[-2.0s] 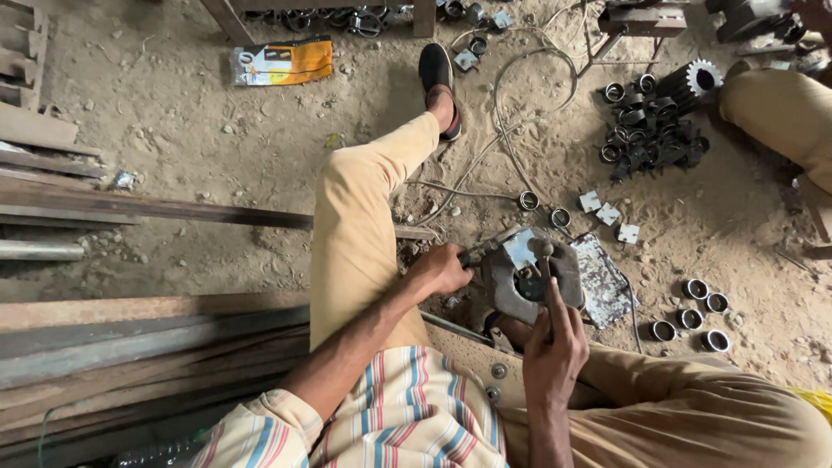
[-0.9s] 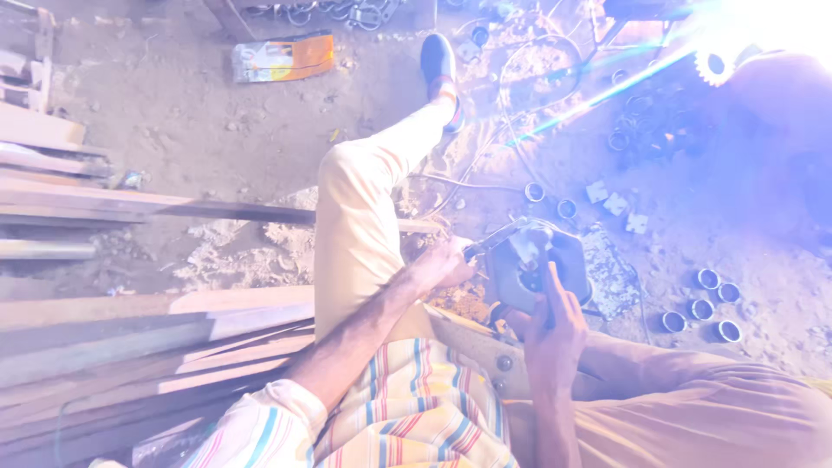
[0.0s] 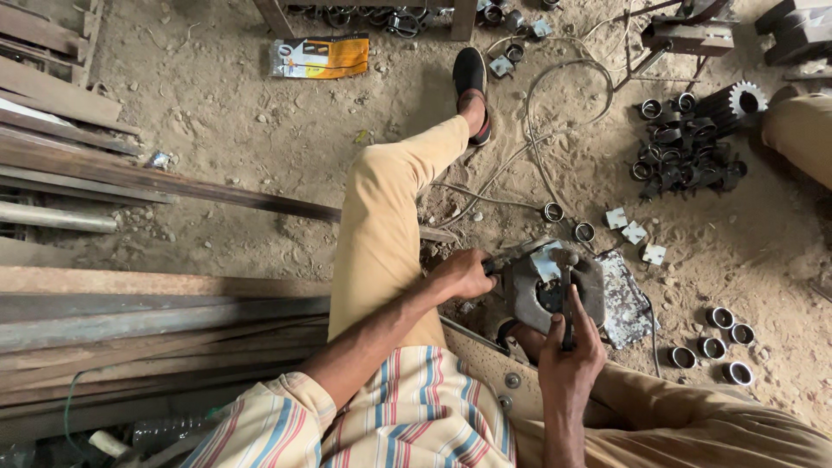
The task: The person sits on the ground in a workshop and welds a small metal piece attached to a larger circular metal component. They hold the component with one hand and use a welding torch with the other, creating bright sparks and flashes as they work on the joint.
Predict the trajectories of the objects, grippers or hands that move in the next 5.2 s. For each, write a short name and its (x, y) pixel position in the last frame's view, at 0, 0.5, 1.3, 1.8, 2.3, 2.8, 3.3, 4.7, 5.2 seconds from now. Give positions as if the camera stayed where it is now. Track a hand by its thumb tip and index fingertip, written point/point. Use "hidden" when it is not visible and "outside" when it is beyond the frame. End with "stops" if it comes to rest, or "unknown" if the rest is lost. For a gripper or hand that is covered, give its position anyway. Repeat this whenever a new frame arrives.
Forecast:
ball-peen hammer: (566, 279) (562, 279) (562, 279) (561, 278) (562, 279) (571, 289) (587, 315) (516, 290) (558, 296)
dark-handled pliers: (510, 256) (507, 256) (506, 255) (506, 255) (505, 255) (484, 248) (485, 252) (453, 250) (480, 261)
square metal plate with welded ring: (546, 263) (543, 261) (543, 261) (542, 261) (542, 261) (526, 246) (528, 249) (494, 247) (523, 256)
left hand: (494, 280)/(487, 270) (490, 280)/(472, 268) (490, 278)/(471, 274) (494, 276)/(486, 262) (489, 279)/(479, 271) (475, 272)/(468, 261) (473, 273)/(462, 268) (450, 271)/(448, 255) (470, 282)/(459, 265)
right hand: (562, 320)/(573, 284) (555, 317)/(570, 285) (554, 316)/(570, 286) (553, 314)/(568, 284) (555, 313)/(569, 285) (563, 318)/(588, 291) (566, 332)/(579, 316) (511, 312)/(519, 319) (544, 317)/(549, 324)

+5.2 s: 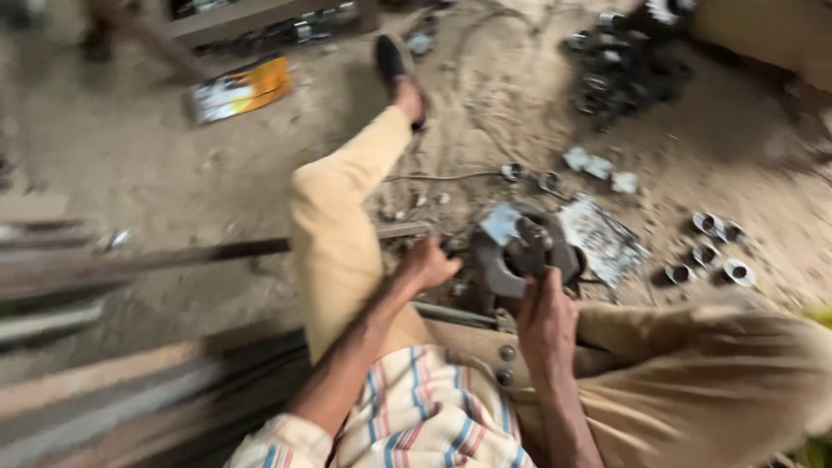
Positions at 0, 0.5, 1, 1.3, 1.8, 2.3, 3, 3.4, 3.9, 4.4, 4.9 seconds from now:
ball-peen hammer: (537, 254) (539, 252) (545, 254) (564, 264) (545, 258) (540, 253) (557, 248) (545, 244) (537, 248) (536, 248) (544, 243)
dark-handled pliers: (462, 239) (469, 234) (468, 236) (470, 237) (475, 234) (463, 229) (479, 223) stops
square metal plate with welded ring: (501, 222) (507, 223) (507, 225) (513, 225) (515, 224) (504, 216) (519, 212) stops
left hand: (457, 263)/(443, 250) (463, 259)/(454, 250) (464, 262)/(455, 256) (464, 262)/(454, 258) (467, 260)/(456, 252) (461, 253)/(448, 238) (471, 251)/(456, 250) (475, 248)/(460, 246) (473, 251)/(458, 245) (470, 252)/(456, 248) (470, 251)/(457, 254)
right hand: (529, 278)/(536, 283) (535, 276)/(539, 286) (538, 277)/(541, 284) (548, 278)/(553, 282) (542, 283)/(546, 290) (532, 279)/(535, 281) (545, 272)/(550, 282) (540, 274)/(552, 270) (531, 273)/(540, 274) (533, 272)/(537, 268) (545, 271)/(552, 247)

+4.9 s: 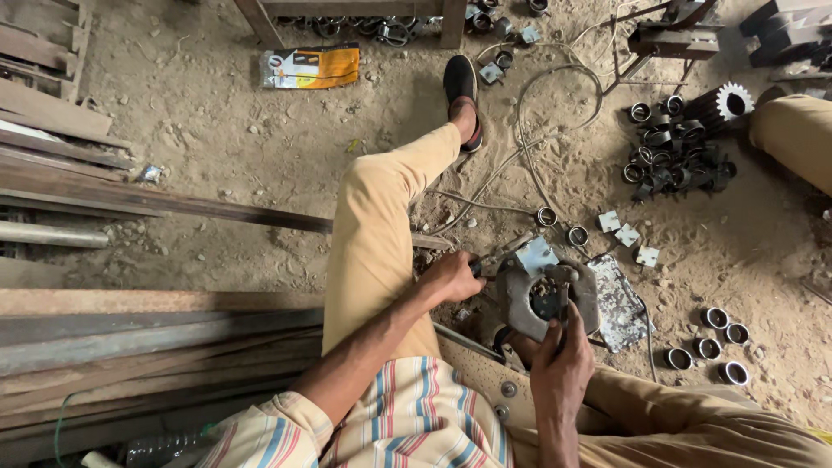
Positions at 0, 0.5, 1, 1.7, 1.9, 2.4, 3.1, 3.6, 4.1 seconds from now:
ball-peen hammer: (563, 292) (560, 293) (557, 298) (561, 297) (563, 296) (520, 299) (542, 298) (554, 299) (572, 308)
dark-handled pliers: (493, 257) (493, 258) (484, 256) (487, 256) (486, 256) (453, 260) (470, 265) (490, 265) (497, 267)
square metal plate with welded ring: (536, 256) (536, 257) (526, 256) (529, 257) (526, 256) (498, 254) (512, 262) (528, 269) (542, 271)
left hand: (482, 280)/(468, 279) (484, 282)/(467, 269) (475, 279)/(466, 265) (476, 281)/(466, 275) (474, 283)/(463, 272) (452, 278)/(445, 259) (465, 285)/(457, 270) (478, 289)/(467, 275) (484, 292)/(469, 285)
right hand: (557, 320)/(569, 299) (550, 319)/(561, 297) (556, 324)/(564, 304) (558, 326)/(569, 304) (557, 325)/(566, 308) (525, 324)/(532, 308) (539, 325)/(552, 307) (551, 329)/(563, 312) (568, 325)/(581, 309)

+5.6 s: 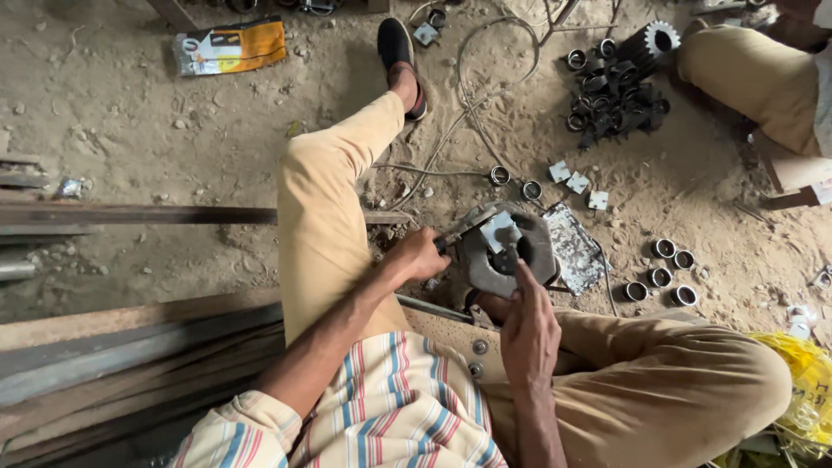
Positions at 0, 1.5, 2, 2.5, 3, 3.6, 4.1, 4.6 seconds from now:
ball-peen hammer: (514, 257) (541, 243) (529, 242) (533, 250) (506, 256) (481, 270) (458, 289) (431, 294)
dark-handled pliers: (459, 229) (450, 217) (415, 206) outside (396, 159) (449, 195) (485, 206) (484, 207)
square metal plate with welded ring: (498, 230) (490, 201) (452, 171) hidden hidden hidden hidden hidden
left hand: (445, 261)/(430, 254) (446, 239)/(440, 249) (431, 217)/(429, 226) outside (410, 159)/(408, 166) (457, 200)/(450, 201) (484, 213)/(474, 205) (478, 216)/(473, 213)
right hand: (522, 293)/(526, 266) (533, 276)/(551, 244) (521, 272)/(539, 241) (525, 281)/(541, 252) (500, 289)/(514, 258) (480, 307)/(491, 271) (453, 327)/(468, 296) (430, 344)/(443, 305)

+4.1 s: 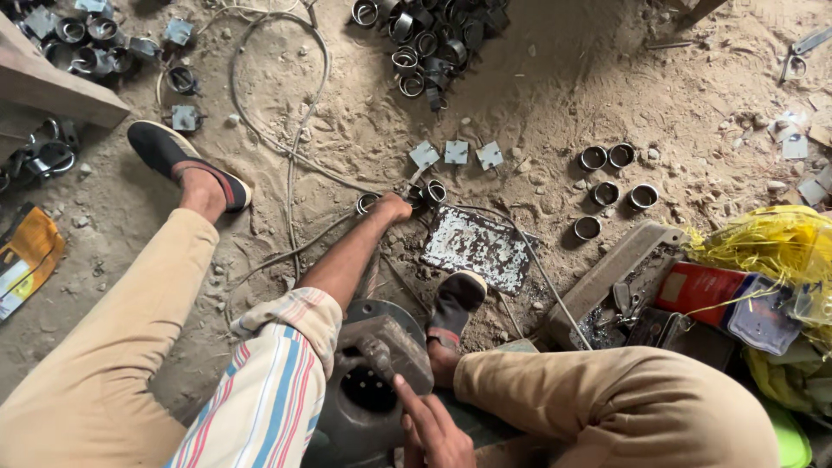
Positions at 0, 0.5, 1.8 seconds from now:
ball-peen hammer: (390, 372) (377, 378) (440, 313)
dark-handled pliers: (406, 199) (405, 201) (320, 270)
square metal plate with welded ring: (417, 195) (416, 194) (295, 322)
left hand: (407, 209)/(396, 203) (404, 215)/(400, 212) (336, 296)/(314, 289)
right hand: (408, 414)/(401, 377) (406, 427)/(391, 387) (453, 349)/(452, 310)

